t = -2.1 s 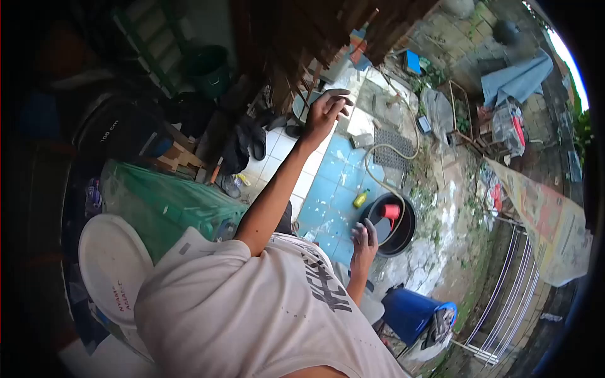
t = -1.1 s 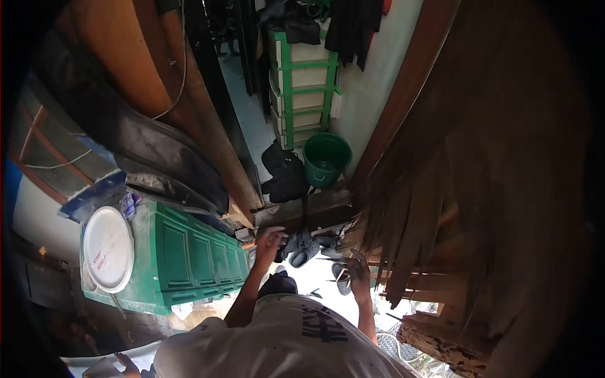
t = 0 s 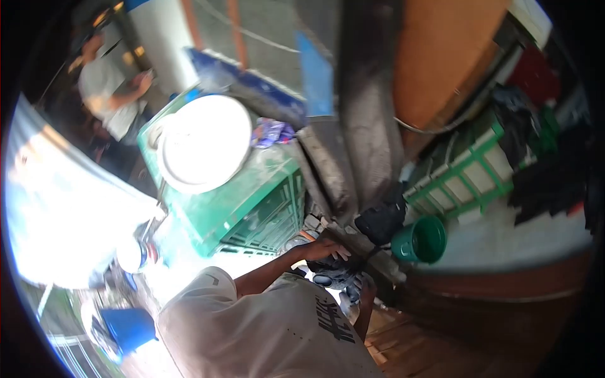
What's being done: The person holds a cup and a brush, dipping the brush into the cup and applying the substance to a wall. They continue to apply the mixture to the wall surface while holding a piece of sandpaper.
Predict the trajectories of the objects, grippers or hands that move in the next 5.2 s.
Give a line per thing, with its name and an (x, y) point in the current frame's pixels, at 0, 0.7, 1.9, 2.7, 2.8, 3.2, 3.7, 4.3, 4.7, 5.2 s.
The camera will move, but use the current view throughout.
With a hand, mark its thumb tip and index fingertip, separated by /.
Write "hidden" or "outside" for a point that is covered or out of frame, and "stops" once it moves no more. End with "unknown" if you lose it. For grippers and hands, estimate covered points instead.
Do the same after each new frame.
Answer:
left hand: (340, 248)/(350, 254) (291, 303)/(296, 302) (204, 345)/(209, 338) (170, 365)/(172, 359) (170, 366)/(171, 359) (168, 357)/(168, 350) (163, 332)/(164, 325) (152, 336)/(153, 331) (126, 320)/(127, 315) (112, 316)/(114, 314)
right hand: (362, 278)/(361, 273) (337, 303)/(335, 301) (274, 321)/(272, 316) (275, 329)/(275, 328) (276, 330)/(277, 329) (259, 323)/(259, 321) (223, 295)/(221, 293) (190, 292)/(190, 291) (160, 296)/(161, 295) (139, 289)/(140, 288)

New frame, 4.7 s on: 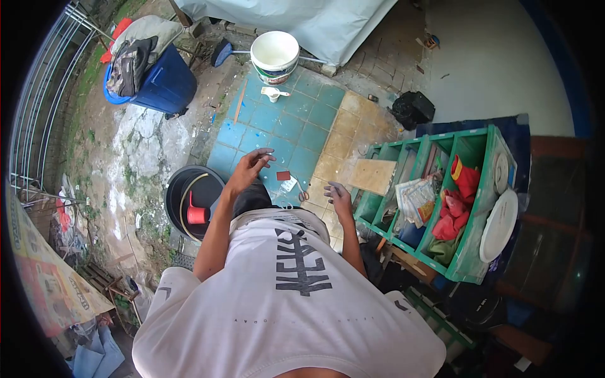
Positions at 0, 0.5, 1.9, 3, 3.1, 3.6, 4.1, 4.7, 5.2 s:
small white plastic cup: (272, 96) (272, 96) hidden (234, 81) (231, 71) (257, 24) (371, 18) (423, 16) (447, 21)
white paintbrush with orange tip: (274, 92) (274, 92) hidden (271, 65) (272, 52) (340, 9) (431, 14) (470, 21) (493, 41)
left hand: (268, 158)/(273, 152) (214, 95)/(218, 95) unknown
right hand: (331, 188)/(328, 183) (308, 138)/(305, 136) unknown

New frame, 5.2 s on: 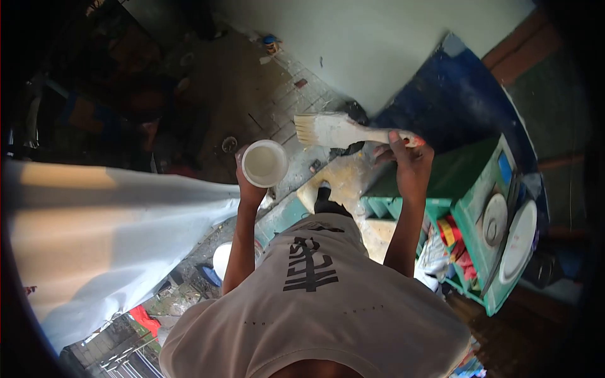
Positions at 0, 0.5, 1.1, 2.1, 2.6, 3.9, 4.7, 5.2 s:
small white plastic cup: (265, 163) (300, 105) (294, 70) (214, 10) (209, 9) outside outside outside
white paintbrush with orange tip: (348, 131) (355, 72) (321, 46) outside outside outside outside outside
left hand: (278, 168)/(259, 147) (313, 110)/(295, 88) (303, 77)/(291, 57) (218, 14)/(210, 4) (212, 13)/(205, 2) outside outside outside
right hand: (392, 132)/(383, 139) (375, 77)/(373, 74) (329, 45)/(332, 48) outside outside outside outside outside

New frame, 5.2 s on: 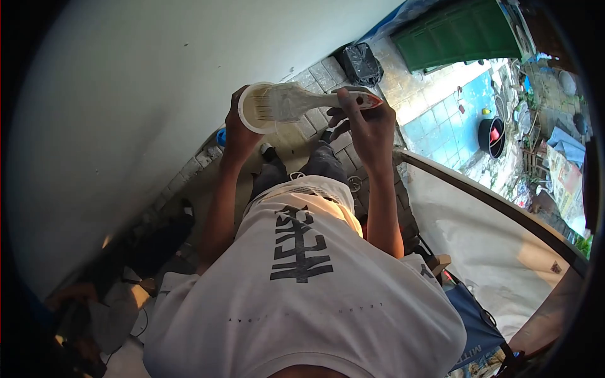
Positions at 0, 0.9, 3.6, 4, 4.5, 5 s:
small white plastic cup: (260, 108) (348, 95) (293, 99) (301, 107) (297, 100) (300, 98)
white paintbrush with orange tip: (304, 101) (402, 92) (296, 105) (303, 112) (302, 103) (307, 99)
left hand: (274, 120)/(257, 89) (356, 106)/(351, 83) (301, 109)/(297, 97) (305, 115)/(302, 102) (301, 108)/(296, 97) (303, 105)/(300, 94)
right hand: (344, 91)/(337, 98) (425, 96)/(417, 97) (298, 107)/(299, 99) (304, 112)/(304, 107) (307, 102)/(308, 100) (313, 99)/(315, 97)

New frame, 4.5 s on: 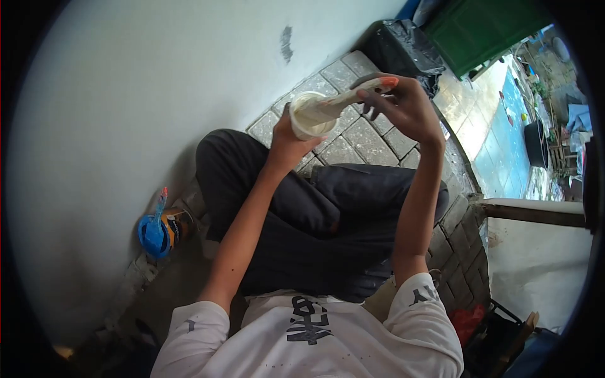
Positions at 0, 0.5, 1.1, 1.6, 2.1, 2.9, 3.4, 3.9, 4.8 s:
small white plastic cup: (312, 116) (320, 112) (302, 108) (304, 110) (299, 107) (293, 102) (297, 102) (288, 101) (297, 113)
white paintbrush with orange tip: (338, 103) (354, 93) (338, 88) (347, 98) (352, 93) (338, 87) (334, 50) (328, 48) (322, 65)
left hand: (327, 138)/(310, 105) (330, 131)/(318, 101) (314, 129)/(293, 100) (318, 130)/(298, 106) (319, 125)/(299, 100) (311, 115)/(289, 97) (311, 117)/(290, 99) (305, 108)/(283, 94) (310, 123)/(293, 102)
right hand: (361, 94)/(357, 92) (378, 85)/(377, 84) (383, 79)/(374, 79) (391, 95)/(382, 98) (391, 96)/(380, 99) (378, 91)/(366, 91) (376, 67)/(365, 67) (359, 73)/(353, 72) (353, 87)/(345, 88)

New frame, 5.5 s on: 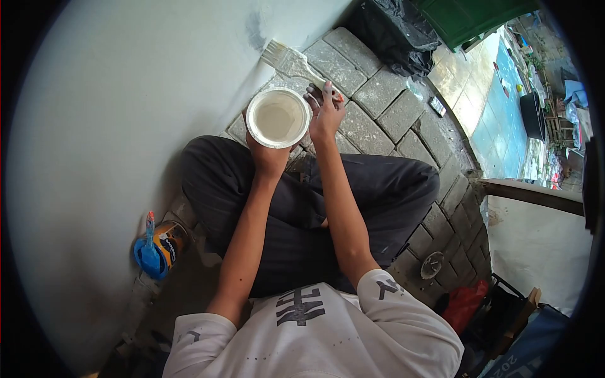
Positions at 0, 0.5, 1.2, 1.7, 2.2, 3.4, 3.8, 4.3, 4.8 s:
small white plastic cup: (278, 118) (270, 122) (267, 118) (253, 111) stops
white paintbrush with orange tip: (298, 66) (295, 57) (299, 71) (295, 51) (301, 29) (301, 35) (302, 69) (303, 70) (306, 73)
left hand: (299, 129)/(272, 105) (293, 122)/(274, 110) (292, 119)/(273, 108) (289, 112)/(266, 98) (287, 112)/(259, 98) stops
right hand: (329, 83)/(321, 85) (332, 76)/(321, 80) (327, 82)/(316, 86) (333, 70)/(321, 73) (346, 56)/(330, 57) (344, 62)/(326, 62) (330, 80)/(319, 82) stops

